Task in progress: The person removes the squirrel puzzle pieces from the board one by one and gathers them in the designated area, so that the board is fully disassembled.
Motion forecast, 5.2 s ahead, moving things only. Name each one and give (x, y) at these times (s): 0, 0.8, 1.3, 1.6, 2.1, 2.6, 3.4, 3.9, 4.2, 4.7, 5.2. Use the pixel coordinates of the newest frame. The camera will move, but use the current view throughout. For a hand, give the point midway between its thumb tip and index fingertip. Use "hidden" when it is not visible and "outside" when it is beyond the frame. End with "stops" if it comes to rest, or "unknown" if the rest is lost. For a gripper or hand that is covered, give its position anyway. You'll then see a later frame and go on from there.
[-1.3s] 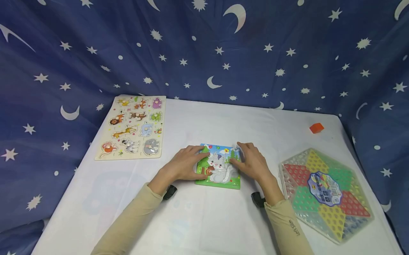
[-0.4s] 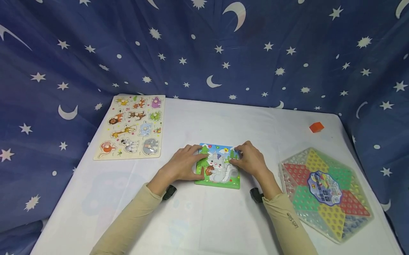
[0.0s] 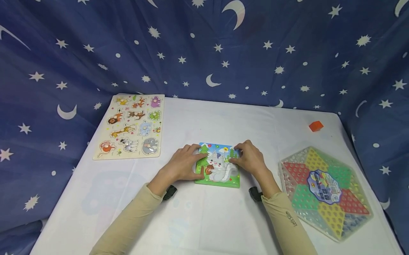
jigsaw corner piece with sky and trees: (231, 153) (231, 152) (231, 152) (231, 153) (231, 152) (231, 152) (230, 147) (235, 135) (239, 128) (247, 119) (246, 112)
right hand: (231, 155) (231, 155) (232, 155) (231, 155) (231, 155) (231, 154) (233, 145) (239, 133) (244, 125) (252, 116) (250, 110)

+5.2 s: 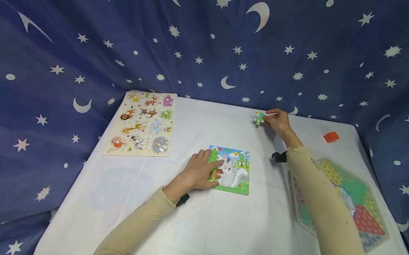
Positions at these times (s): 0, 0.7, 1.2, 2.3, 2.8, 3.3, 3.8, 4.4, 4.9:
right hand: (264, 115) (262, 112) (261, 114) (259, 114) (261, 113) (264, 116) (262, 119) (261, 127) (258, 136)

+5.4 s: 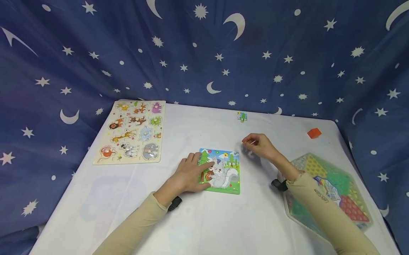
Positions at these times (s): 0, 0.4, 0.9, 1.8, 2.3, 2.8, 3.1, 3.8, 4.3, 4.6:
jigsaw edge piece with squirrel tail tip: (231, 171) (231, 171) (231, 171) (231, 171) (231, 172) (230, 172) (231, 172) (231, 170) (232, 167) (233, 158)
right hand: (243, 144) (241, 152) (238, 162) (236, 170) (234, 173) (234, 173) (234, 173) (234, 171) (236, 163) (238, 155)

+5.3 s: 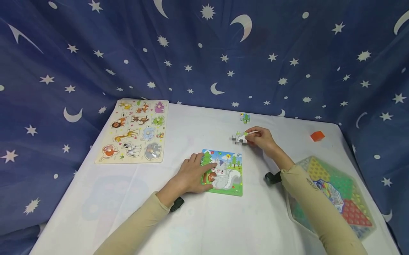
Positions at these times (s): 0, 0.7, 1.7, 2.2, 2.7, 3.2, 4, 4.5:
jigsaw edge piece with squirrel tail tip: (240, 138) (245, 128) stops
right hand: (245, 134) (249, 126) (249, 127) (249, 126) (249, 126) (249, 126) (252, 125) (248, 136)

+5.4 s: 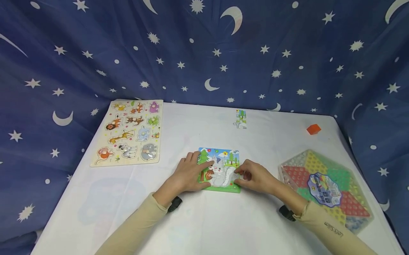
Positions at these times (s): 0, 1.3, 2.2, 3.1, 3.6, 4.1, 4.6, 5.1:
jigsaw corner piece with grass and tail base: (231, 183) (232, 180) (235, 162) (239, 143) (241, 135) stops
right hand: (234, 178) (235, 177) (240, 159) (244, 140) (246, 133) stops

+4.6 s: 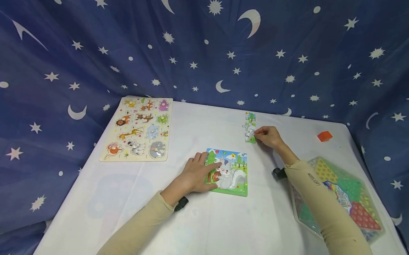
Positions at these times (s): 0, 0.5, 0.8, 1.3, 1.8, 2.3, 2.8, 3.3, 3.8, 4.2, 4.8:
jigsaw edge piece with sky and squirrel ear: (227, 157) (227, 157) (227, 157) (227, 157) (227, 157) (227, 157) (227, 157) (227, 156) (227, 156) (226, 152) (231, 138)
right hand: (254, 135) (254, 135) (254, 135) (252, 138) (235, 159) (234, 162) (234, 161) (233, 161) (233, 159) (232, 154) (239, 141)

